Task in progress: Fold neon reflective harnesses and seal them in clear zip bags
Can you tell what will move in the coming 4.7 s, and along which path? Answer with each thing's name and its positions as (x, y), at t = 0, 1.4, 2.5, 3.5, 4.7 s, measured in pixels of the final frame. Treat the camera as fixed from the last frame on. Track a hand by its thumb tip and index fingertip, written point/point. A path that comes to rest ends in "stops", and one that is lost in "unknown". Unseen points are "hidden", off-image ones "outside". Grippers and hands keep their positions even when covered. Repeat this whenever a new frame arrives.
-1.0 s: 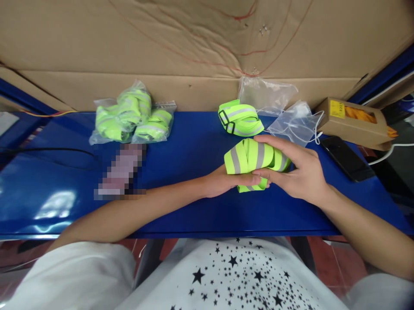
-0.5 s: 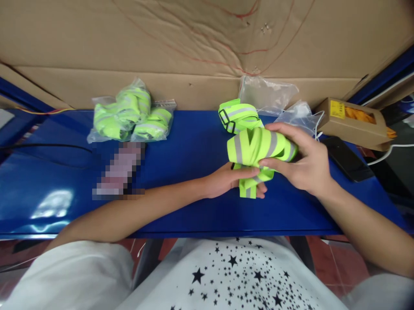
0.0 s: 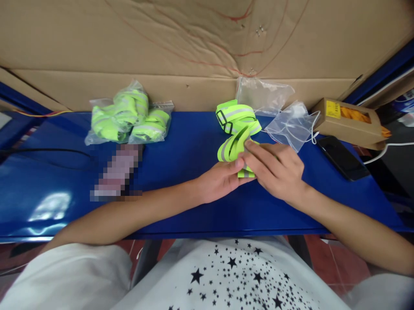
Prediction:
neon reflective harness: (238, 152) (242, 157) (252, 174) (255, 175) (251, 161)
clear zip bag: (292, 127) (272, 151) (266, 148) (277, 114) (243, 96)
left hand: (243, 157)/(256, 157) (249, 167)/(251, 150) (257, 180)/(263, 167) (261, 175)/(258, 150) (248, 153)/(246, 132)
right hand: (253, 164)/(236, 154) (256, 153)/(253, 146) (255, 149)/(250, 144) (259, 151)/(248, 150) (247, 153)/(243, 141)

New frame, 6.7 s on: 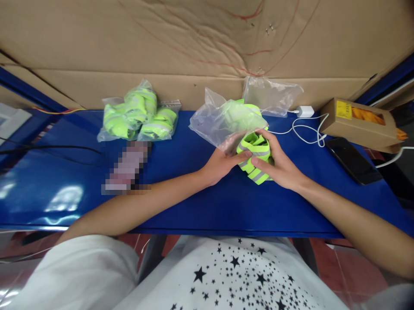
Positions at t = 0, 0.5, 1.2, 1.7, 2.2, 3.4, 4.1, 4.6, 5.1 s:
neon reflective harness: (255, 156) (258, 156) (279, 142) (291, 138) (274, 154) (261, 183) (256, 187) (257, 200) (257, 194)
clear zip bag: (219, 121) (210, 116) (227, 133) (236, 157) (228, 167) (220, 212) (219, 214) (217, 220) (213, 213)
left hand: (253, 152)/(253, 132) (250, 146)/(253, 130) (260, 164)/(256, 192) (251, 178)/(258, 139) (252, 187)/(247, 144) (254, 200)/(249, 151) (247, 197)/(251, 163) (252, 207)/(242, 195) (252, 193)/(244, 179)
right hand: (250, 160)/(254, 131) (250, 152)/(258, 132) (276, 131)/(281, 113) (288, 125)/(293, 108) (268, 144)/(272, 124) (252, 193)/(241, 171) (254, 194)/(244, 183) (248, 202)/(238, 187) (251, 194)/(240, 180)

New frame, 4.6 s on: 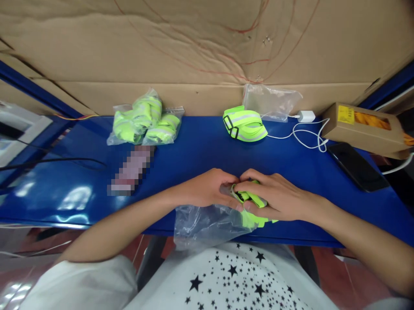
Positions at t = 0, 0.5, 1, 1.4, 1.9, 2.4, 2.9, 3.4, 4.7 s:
neon reflective harness: (254, 205) (253, 199) (249, 193) (248, 192) (249, 194) (245, 196) (247, 184) (245, 182) (240, 190)
clear zip bag: (210, 224) (207, 216) (206, 209) (206, 209) (206, 211) (204, 214) (202, 189) (202, 175) (208, 184)
left hand: (247, 212)/(240, 199) (249, 198)/(242, 184) (248, 192)/(243, 171) (252, 196)/(243, 171) (251, 202)/(246, 168) (251, 207)/(249, 169) (246, 192)/(249, 170) (247, 193)/(244, 160) (249, 194)/(241, 179)
right hand: (244, 207)/(236, 192) (248, 199)/(238, 185) (246, 183)/(236, 177) (243, 180)/(240, 177) (250, 180)/(241, 181) (249, 190)/(241, 181) (247, 185)/(248, 165) (246, 186)/(244, 175) (243, 192)/(247, 193)

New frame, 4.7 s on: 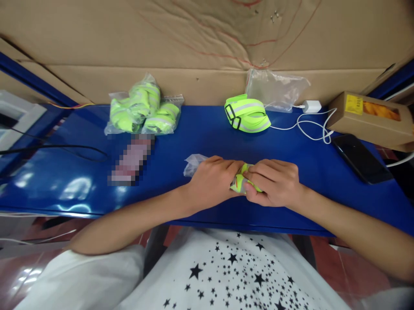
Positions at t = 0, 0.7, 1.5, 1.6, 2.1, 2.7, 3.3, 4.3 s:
neon reflective harness: (242, 180) (240, 181) (248, 175) (248, 180) (249, 188) (237, 190) (233, 183) (226, 181)
clear zip bag: (210, 173) (215, 167) (226, 196) (222, 201) (234, 198) (232, 195) (227, 187) (222, 179)
left hand: (251, 185)/(244, 169) (249, 176)/(252, 169) (260, 202)/(247, 187) (258, 189)/(254, 186) (258, 211)/(262, 158) (264, 206)/(268, 154) (263, 203)/(265, 147) (249, 178)/(246, 136)
right hand: (246, 182)/(250, 183) (244, 183)/(240, 180) (249, 174)/(249, 173) (248, 165)/(254, 171) (253, 182)/(248, 180) (246, 191)/(239, 188) (251, 192)/(234, 186) (251, 181)/(236, 163)

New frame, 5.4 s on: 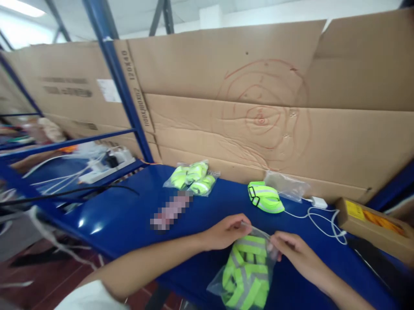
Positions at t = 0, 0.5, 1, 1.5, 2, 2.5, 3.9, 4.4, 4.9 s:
neon reflective harness: (247, 271) (244, 266) (246, 262) (249, 261) (249, 270) (248, 270) (248, 291) (247, 291) (248, 287)
clear zip bag: (245, 270) (244, 270) (244, 266) (248, 266) (248, 276) (247, 276) (246, 295) (245, 296) (245, 289)
left hand: (254, 231)/(252, 232) (248, 221)/(245, 215) (246, 216)/(247, 220) (249, 218)/(250, 225) (252, 231)/(253, 233) (252, 232)/(253, 234) (254, 242)/(251, 243) (251, 243)/(249, 243) (249, 241)/(245, 238)
right hand: (270, 238)/(271, 255) (272, 234)/(269, 234) (271, 233)/(271, 242) (271, 231)/(274, 243) (268, 236)/(270, 244) (268, 235)/(268, 240) (262, 246)/(261, 249) (263, 246)/(264, 252) (263, 244)/(266, 250)

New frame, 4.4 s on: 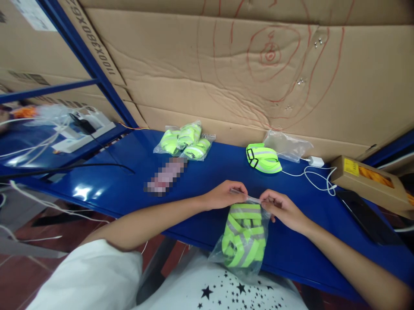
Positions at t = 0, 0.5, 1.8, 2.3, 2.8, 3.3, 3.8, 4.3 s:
neon reflective harness: (244, 235) (244, 232) (245, 225) (243, 223) (243, 224) (242, 229) (246, 229) (249, 232)
clear zip bag: (242, 239) (242, 233) (243, 224) (241, 222) (242, 223) (241, 229) (245, 228) (248, 231)
left hand: (249, 199)/(246, 199) (246, 198)/(242, 195) (245, 203)/(255, 197) (248, 193)/(241, 190) (250, 196)/(242, 195) (255, 201)/(247, 201) (248, 195)/(243, 198) (252, 196)/(246, 200)
right hand: (260, 201)/(260, 205) (260, 200)/(261, 204) (260, 201)/(255, 200) (257, 198)/(255, 194) (258, 198)/(260, 201) (256, 199)/(259, 202) (261, 197)/(264, 201) (259, 200)/(263, 202)

